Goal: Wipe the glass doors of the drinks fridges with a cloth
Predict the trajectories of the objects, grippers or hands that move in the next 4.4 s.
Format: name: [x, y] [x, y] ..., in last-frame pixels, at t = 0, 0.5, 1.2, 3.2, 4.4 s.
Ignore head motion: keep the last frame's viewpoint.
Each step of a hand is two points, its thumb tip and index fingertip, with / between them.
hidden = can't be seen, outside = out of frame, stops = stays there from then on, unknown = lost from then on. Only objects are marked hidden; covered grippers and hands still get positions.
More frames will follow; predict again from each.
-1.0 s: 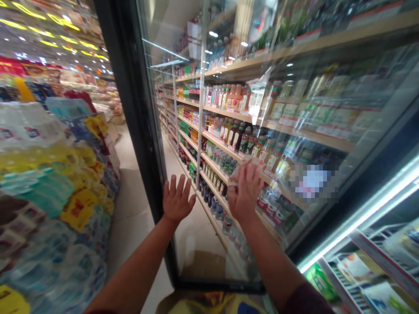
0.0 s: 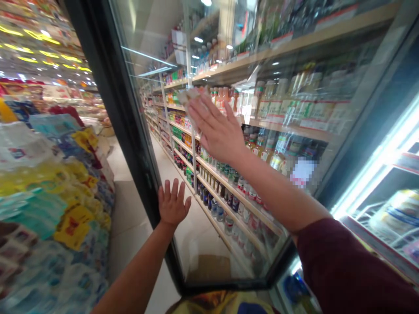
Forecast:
pale patterned cleaning cloth: [200, 106] [252, 60] [287, 82] hidden [324, 120]
left hand: [189, 195]/[183, 183] [196, 148]/[193, 125] [209, 94]/[196, 55] [208, 92]/[200, 59] [211, 93]/[204, 61]
right hand: [208, 126]/[193, 97] [239, 99]/[237, 60] [282, 107]/[280, 77] [311, 90]/[320, 57] [310, 145]/[314, 123]

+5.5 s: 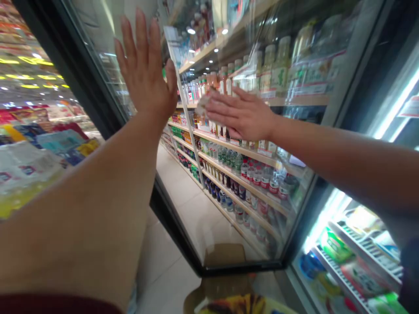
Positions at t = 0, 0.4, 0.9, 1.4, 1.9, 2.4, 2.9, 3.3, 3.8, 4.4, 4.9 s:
pale patterned cleaning cloth: [212, 104] [229, 19] outside outside outside [242, 32] [211, 55] [189, 57] [151, 12] [207, 35] [195, 112]
left hand: [172, 66]/[157, 22] [167, 66]/[157, 22] [167, 71]/[156, 27] [168, 71]/[157, 29] [170, 61]/[155, 21] [161, 65]/[155, 28] [164, 111]/[157, 77] [164, 112]/[158, 78] [166, 112]/[157, 80] [167, 107]/[160, 81] [195, 131]/[193, 119]
right hand: [229, 129]/[203, 116] [224, 63]/[216, 15] [226, 26]/outside [241, 0]/outside [251, 46]/outside [234, 83]/[218, 37] [217, 98]/[194, 59] [202, 97]/[176, 61] [170, 63]/[132, 23] [213, 83]/[191, 44] [221, 104]/[211, 76]

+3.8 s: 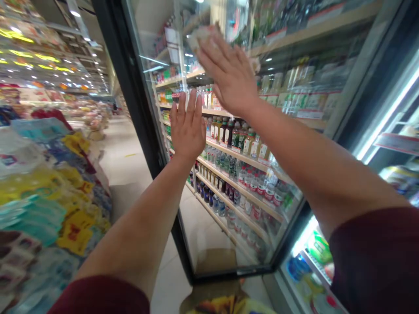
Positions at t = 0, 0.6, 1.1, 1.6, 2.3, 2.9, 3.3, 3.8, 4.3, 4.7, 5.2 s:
pale patterned cleaning cloth: [216, 49] [251, 70] [222, 123] [229, 129] [242, 89] [217, 103] [210, 160] [199, 186] [184, 173] [181, 131] [204, 125]
left hand: [203, 121]/[202, 95] [205, 118]/[201, 95] [222, 139]/[218, 128] [246, 143]/[245, 126] [258, 116]/[253, 85] [242, 118]/[222, 93] [226, 172]/[218, 153] [213, 189]/[202, 176] [204, 177]/[184, 163] [203, 140]/[179, 121] [221, 138]/[206, 117]
right hand: [218, 85]/[197, 53] [247, 103]/[237, 73] [251, 121]/[245, 98] [268, 128]/[266, 107] [271, 129]/[267, 108] [273, 128]/[269, 109] [273, 129]/[269, 109] stops

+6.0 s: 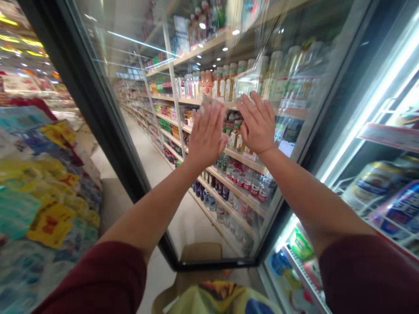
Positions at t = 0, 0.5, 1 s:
pale patterned cleaning cloth: [212, 112] [170, 125] [152, 129]
left hand: [225, 138]/[225, 110] [193, 145]/[180, 119] [176, 144]/[155, 118]

